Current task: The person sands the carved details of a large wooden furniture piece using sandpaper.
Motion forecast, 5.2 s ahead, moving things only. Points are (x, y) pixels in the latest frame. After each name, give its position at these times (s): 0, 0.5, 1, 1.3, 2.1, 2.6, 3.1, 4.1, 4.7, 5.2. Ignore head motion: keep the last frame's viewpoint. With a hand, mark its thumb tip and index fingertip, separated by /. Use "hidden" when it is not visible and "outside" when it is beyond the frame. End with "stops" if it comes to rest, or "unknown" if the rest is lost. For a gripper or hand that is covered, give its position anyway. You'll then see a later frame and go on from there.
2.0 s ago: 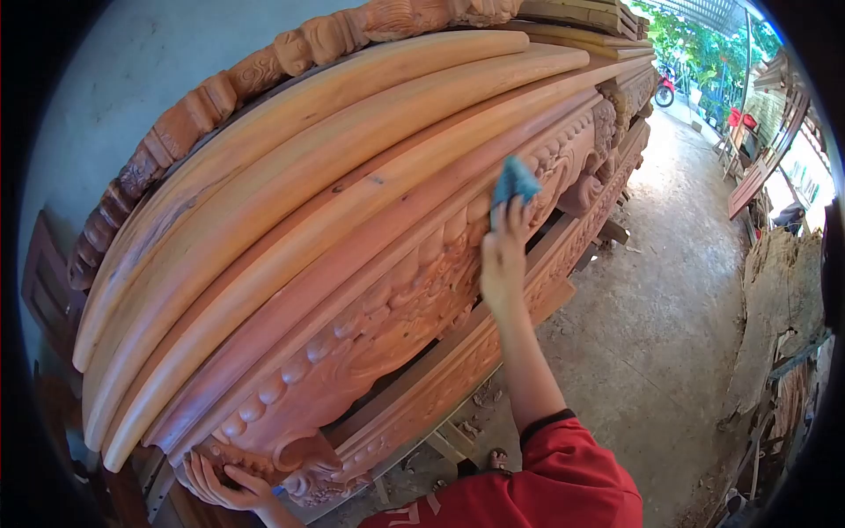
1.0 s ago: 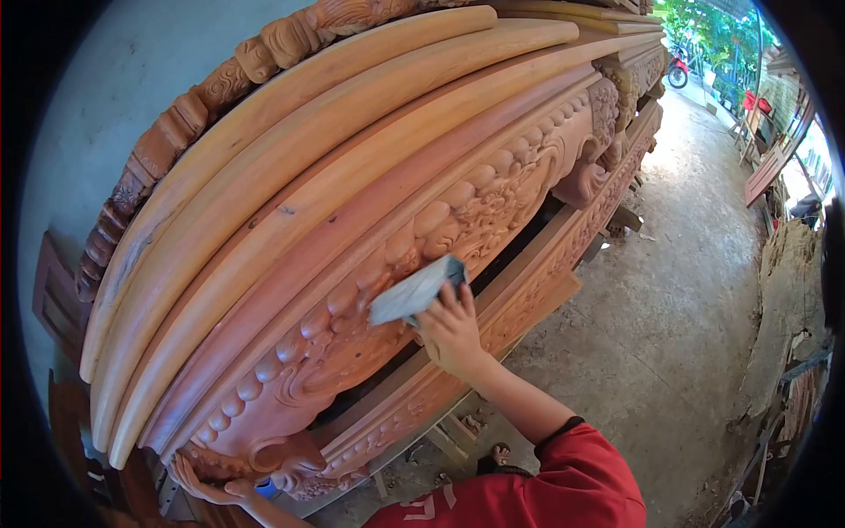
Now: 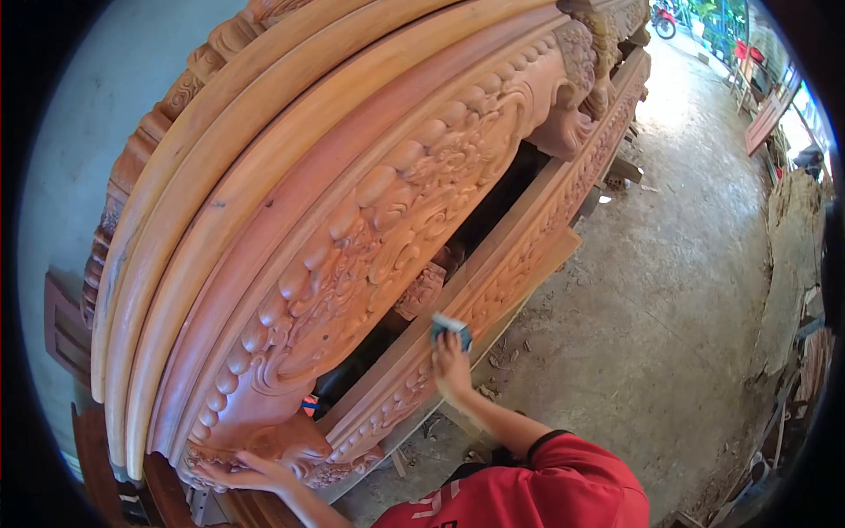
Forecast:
folded blue sandpaper sheet: (450, 331) (445, 349) (427, 362) (468, 310) (505, 270) (520, 252) (509, 266) (513, 254) (536, 246) (490, 237)
left hand: (241, 453)/(205, 455) (371, 377)/(356, 360) (372, 372)/(363, 382) (372, 372)/(363, 381) (366, 376)/(361, 386) (367, 375)/(357, 376) (363, 379)/(359, 386) stops
right hand: (437, 354)/(443, 333) (437, 373)/(441, 354) (411, 379)/(422, 362) (447, 333)/(457, 318) (489, 286)/(496, 272) (506, 266)/(512, 253) (500, 279)/(505, 266) (503, 268)/(508, 251) (537, 269)/(537, 254) (501, 253)/(494, 243)

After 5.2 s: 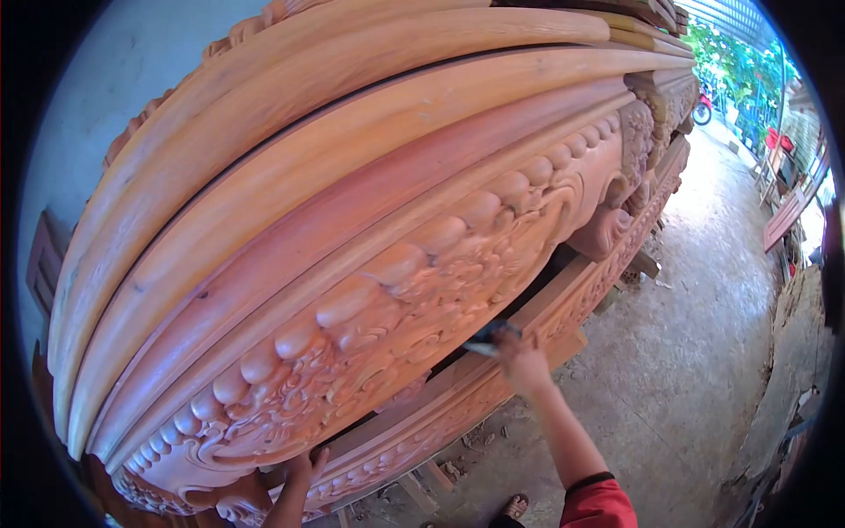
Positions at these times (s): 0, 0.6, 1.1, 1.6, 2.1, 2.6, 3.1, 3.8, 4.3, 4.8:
folded blue sandpaper sheet: (491, 338) (521, 313) (479, 347) (520, 315) (569, 266) (625, 271) (622, 216) (611, 213) (620, 215) (647, 100)
left hand: (323, 451)/(311, 451) (325, 451)/(314, 453) (325, 451)/(314, 450) (326, 452)/(313, 447) (345, 452)/(326, 439) (445, 445)/(416, 427) (568, 303)/(554, 278) (555, 312)/(532, 294) (559, 304)/(536, 291) (561, 298)/(537, 293)
right hand: (499, 359)/(494, 346) (526, 342)/(518, 323) (503, 372)/(487, 359) (534, 332)/(521, 322) (568, 299)/(558, 284) (651, 281)/(646, 274) (630, 236)/(621, 222) (625, 232)/(617, 223) (629, 236)/(622, 224) (660, 126)/(649, 113)

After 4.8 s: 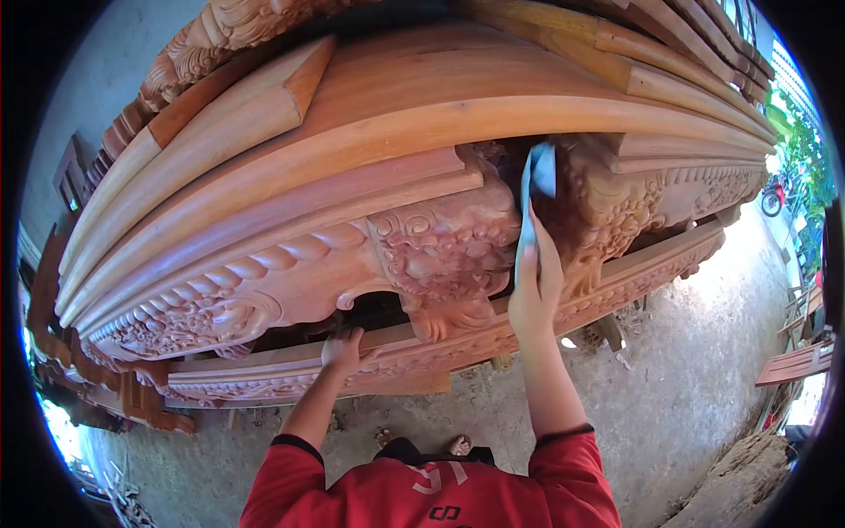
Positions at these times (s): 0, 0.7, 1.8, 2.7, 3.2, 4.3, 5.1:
folded blue sandpaper sheet: (537, 187) (525, 254) (540, 251) (549, 229) (524, 167) (431, 235) (518, 240)
right hand: (530, 243)/(529, 211) (537, 262)/(528, 247) (531, 281)/(530, 265) (540, 259)/(542, 234) (527, 195)/(522, 176) (448, 267)/(432, 244) (495, 275)/(511, 251)

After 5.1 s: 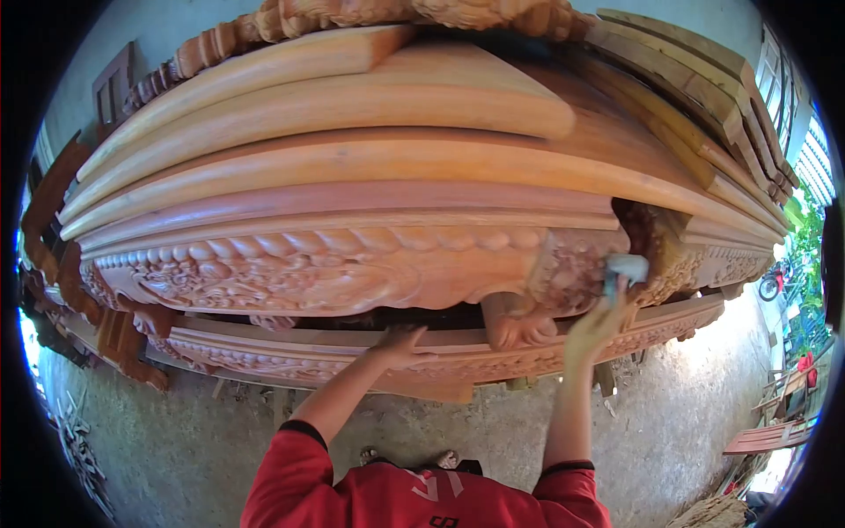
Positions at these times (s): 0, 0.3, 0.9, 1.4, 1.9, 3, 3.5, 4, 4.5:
folded blue sandpaper sheet: (623, 275) (582, 258) (401, 291) (318, 317) (454, 299) (441, 339) (462, 364) (599, 347) (546, 356)
left hand: (434, 357)/(423, 329) (322, 382)/(319, 342) (214, 307)/(177, 281) (215, 304)/(179, 284) (211, 318)/(180, 285) (209, 298)/(175, 281) (408, 381)/(414, 357) (441, 332)/(429, 329) (434, 334)/(422, 327)
right hand: (602, 297)/(614, 282) (562, 281)/(581, 259) (398, 320)/(405, 297) (334, 329)/(324, 313) (403, 316)/(416, 298) (431, 368)/(434, 342) (466, 384)/(455, 366) (581, 360)/(593, 345) (541, 378)/(542, 362)

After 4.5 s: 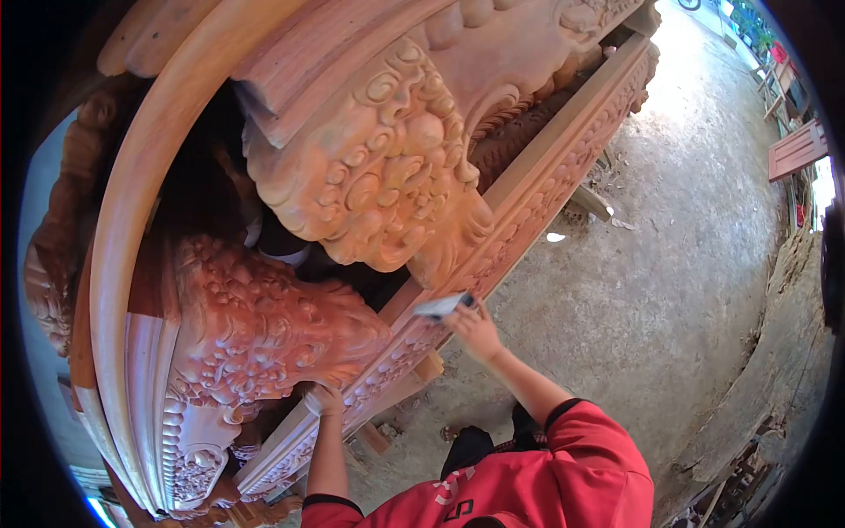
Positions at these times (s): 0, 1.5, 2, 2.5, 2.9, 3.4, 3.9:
folded blue sandpaper sheet: (445, 306) (509, 242) (526, 221) (527, 157) (294, 126) (384, 52) outside
left hand: (326, 377)/(319, 376) (324, 376)/(320, 380) (328, 375)/(323, 374) (327, 374)/(324, 374) (324, 375)/(321, 379) (323, 381)/(315, 377) (451, 351)/(440, 334)
right hand: (458, 332)/(444, 318) (494, 264)/(507, 245) (511, 245)/(519, 224) (517, 201)/(515, 173) (330, 194)/(309, 150) (416, 119)/(397, 69) (531, 10)/outside

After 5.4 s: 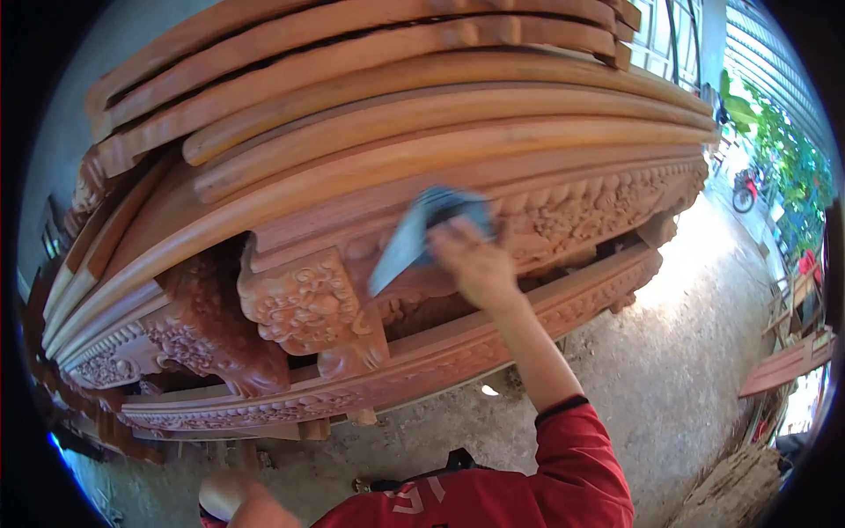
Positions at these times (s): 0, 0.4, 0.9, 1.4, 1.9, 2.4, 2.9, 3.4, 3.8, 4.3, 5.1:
folded blue sandpaper sheet: (429, 232) (414, 244) (418, 239) (577, 237) (560, 255) (490, 315) (475, 307) (421, 335) (436, 319) (515, 331) (499, 363)
left hand: outside (294, 307)/(281, 281) (285, 305)/(276, 277) (294, 303)/(276, 273) (298, 301)/(277, 274) (296, 300)/(278, 273) (298, 301)/(277, 272) (299, 300)/(278, 273) (296, 304)/(277, 272) (440, 379)/(440, 352) (453, 335)/(442, 325)
right hand: (488, 239)/(471, 219) (447, 254)/(436, 228) (444, 260)/(442, 232) (532, 262)/(543, 242) (544, 283)/(557, 267) (490, 342)/(487, 325) (483, 323)/(483, 308) (432, 353)/(430, 340) (450, 338)/(451, 325) (494, 348)/(503, 336) (485, 369)/(495, 362)

